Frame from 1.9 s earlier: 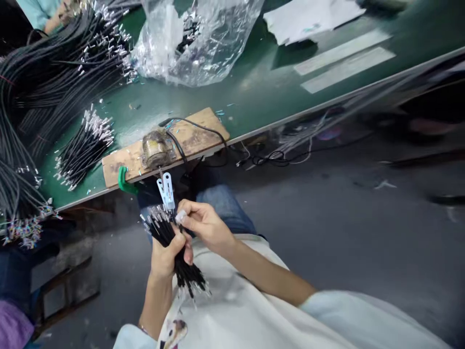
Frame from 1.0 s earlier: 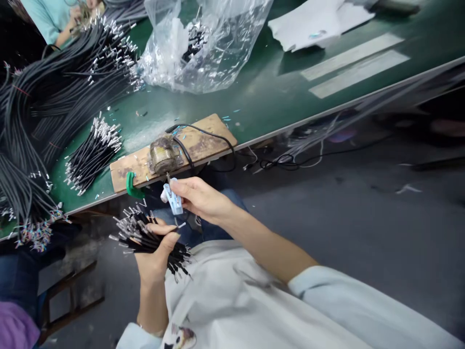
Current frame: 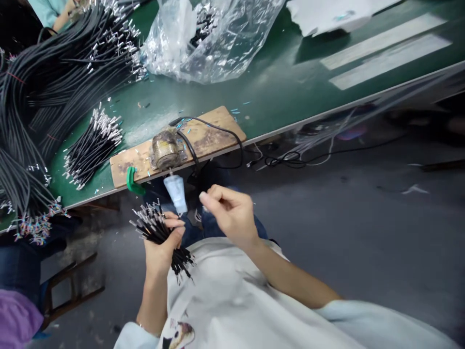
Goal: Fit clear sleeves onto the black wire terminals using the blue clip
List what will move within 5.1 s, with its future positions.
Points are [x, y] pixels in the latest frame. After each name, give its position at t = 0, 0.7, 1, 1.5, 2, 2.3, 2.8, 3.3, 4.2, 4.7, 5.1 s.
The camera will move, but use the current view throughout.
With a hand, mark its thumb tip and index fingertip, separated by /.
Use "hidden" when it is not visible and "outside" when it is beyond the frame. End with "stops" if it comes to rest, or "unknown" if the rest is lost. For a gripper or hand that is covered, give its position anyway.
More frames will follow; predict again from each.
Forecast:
bundle of short black wires: [163, 238] [174, 248] [177, 251] [173, 245] [179, 247] [167, 238] [154, 238] [163, 242] [178, 248] stops
right hand: [194, 195]/[206, 213] [183, 217]/[187, 225] [188, 214]/[186, 217] [190, 205]/[191, 216] [185, 219]/[194, 228] [189, 226]/[191, 229] [176, 171]/[172, 195] [188, 172]/[176, 192] [182, 211]/[188, 224] [183, 211]/[191, 226] [185, 209]/[182, 216]

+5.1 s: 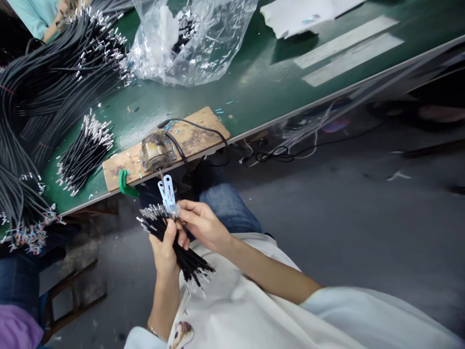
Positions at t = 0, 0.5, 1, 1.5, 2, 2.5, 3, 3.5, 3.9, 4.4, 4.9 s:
bundle of short black wires: [174, 244] [167, 242] [175, 247] [160, 239] [157, 241] [164, 240] [170, 247] [163, 238] [152, 243] [155, 232] [165, 240]
left hand: [173, 218]/[176, 229] [178, 219]/[180, 234] [177, 223]/[180, 237] [176, 225]/[175, 226] [169, 223]/[172, 228] [179, 224]/[180, 234] [173, 217]/[175, 230] [178, 224]/[178, 228] [172, 230]/[166, 231] [171, 217]/[168, 219] [180, 224]/[183, 234]
right hand: [177, 209]/[176, 216] [177, 208]/[185, 219] [175, 215]/[186, 224] [174, 217]/[178, 220] [175, 221]/[176, 213] [183, 207]/[186, 212] [183, 216]/[183, 218] [181, 220]/[182, 222] [168, 180]/[165, 198] [173, 173]/[165, 198] [179, 209]/[183, 212]

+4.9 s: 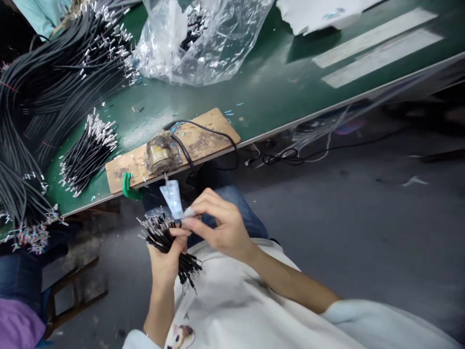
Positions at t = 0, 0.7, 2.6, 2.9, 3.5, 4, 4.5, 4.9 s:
bundle of short black wires: [169, 246] [175, 250] hidden hidden [176, 255] [176, 257] [177, 251] [179, 256]
right hand: [183, 216]/[187, 219] [183, 218]/[185, 229] [175, 177]/[169, 203] [193, 188]/[188, 197] [182, 220]/[193, 235] [183, 218]/[185, 233] [183, 227]/[188, 227] [192, 220]/[193, 234]

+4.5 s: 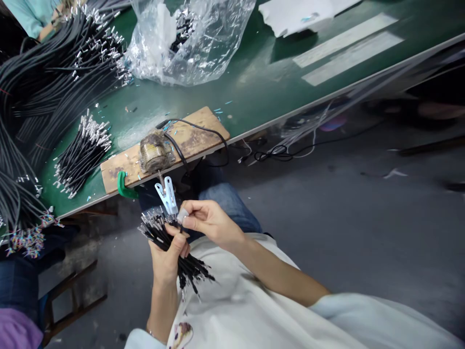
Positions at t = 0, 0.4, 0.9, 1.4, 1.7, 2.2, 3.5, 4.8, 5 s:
bundle of short black wires: [173, 247] [175, 252] [159, 242] [158, 238] [157, 242] [181, 252] [169, 245] [151, 240] [150, 238]
left hand: [181, 232]/[182, 238] [179, 228]/[182, 237] [178, 230]/[172, 231] [171, 218]/[168, 222] [175, 226]/[170, 227] [194, 239]/[189, 248] [179, 232]/[178, 245] [175, 232]/[174, 232] unknown
right hand: [178, 222]/[184, 223] [186, 215]/[188, 228] [174, 195]/[180, 203] [167, 177]/[166, 200] [185, 185]/[182, 195] [175, 231]/[182, 239] [181, 215]/[188, 225] [174, 207]/[186, 218] [159, 186]/[168, 205]

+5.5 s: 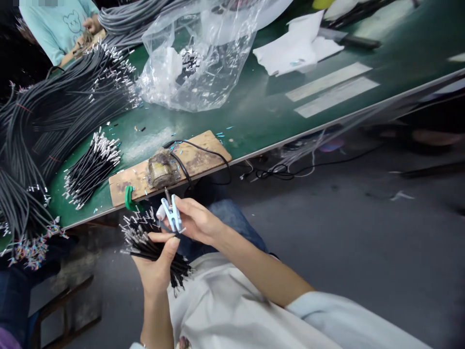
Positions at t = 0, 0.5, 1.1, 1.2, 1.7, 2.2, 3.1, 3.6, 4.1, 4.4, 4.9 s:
bundle of short black wires: [154, 248] [158, 256] [176, 267] [177, 267] [173, 267] [173, 264] [155, 251] [164, 257] [172, 263] [177, 268] [178, 265]
left hand: [173, 236]/[173, 237] [175, 243]/[175, 238] [186, 246]/[186, 249] [182, 243]/[184, 253] [181, 244]/[182, 256] [181, 242]/[184, 254] [173, 240]/[169, 239] unknown
right hand: [174, 197]/[166, 223] [192, 216]/[196, 224] [181, 233]/[189, 250] [186, 231]/[190, 249] [184, 233]/[178, 236] [185, 231]/[187, 244] [177, 198]/[172, 218] [178, 190]/[177, 212] [187, 229]/[192, 235] [179, 234]/[181, 248] [182, 233]/[180, 242]

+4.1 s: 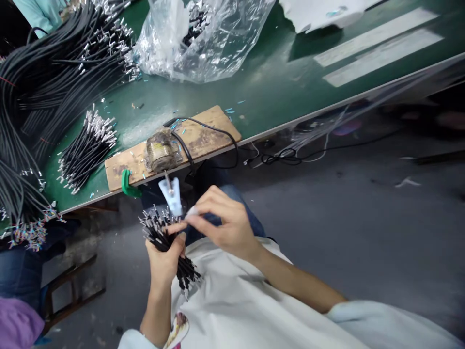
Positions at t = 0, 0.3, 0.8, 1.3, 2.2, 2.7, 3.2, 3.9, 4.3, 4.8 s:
bundle of short black wires: [169, 247] [174, 252] [175, 250] [174, 246] [156, 236] [154, 237] [161, 238] [170, 246] [170, 246] [163, 242]
left hand: [184, 232]/[186, 230] [183, 229]/[183, 234] [178, 229]/[181, 238] [187, 235]/[188, 242] [177, 226]/[179, 226] [177, 226]/[178, 226] [180, 224]/[183, 223] [179, 224]/[181, 233] [178, 224]/[181, 234] [173, 220]/[173, 230]
right hand: [185, 214]/[191, 220] [177, 219]/[178, 233] [180, 219]/[178, 227] [182, 222]/[186, 224] [183, 215]/[187, 222] [182, 217]/[181, 214] [184, 218]/[186, 215] [186, 214]/[187, 204] [183, 213]/[183, 229] [181, 208]/[181, 219]

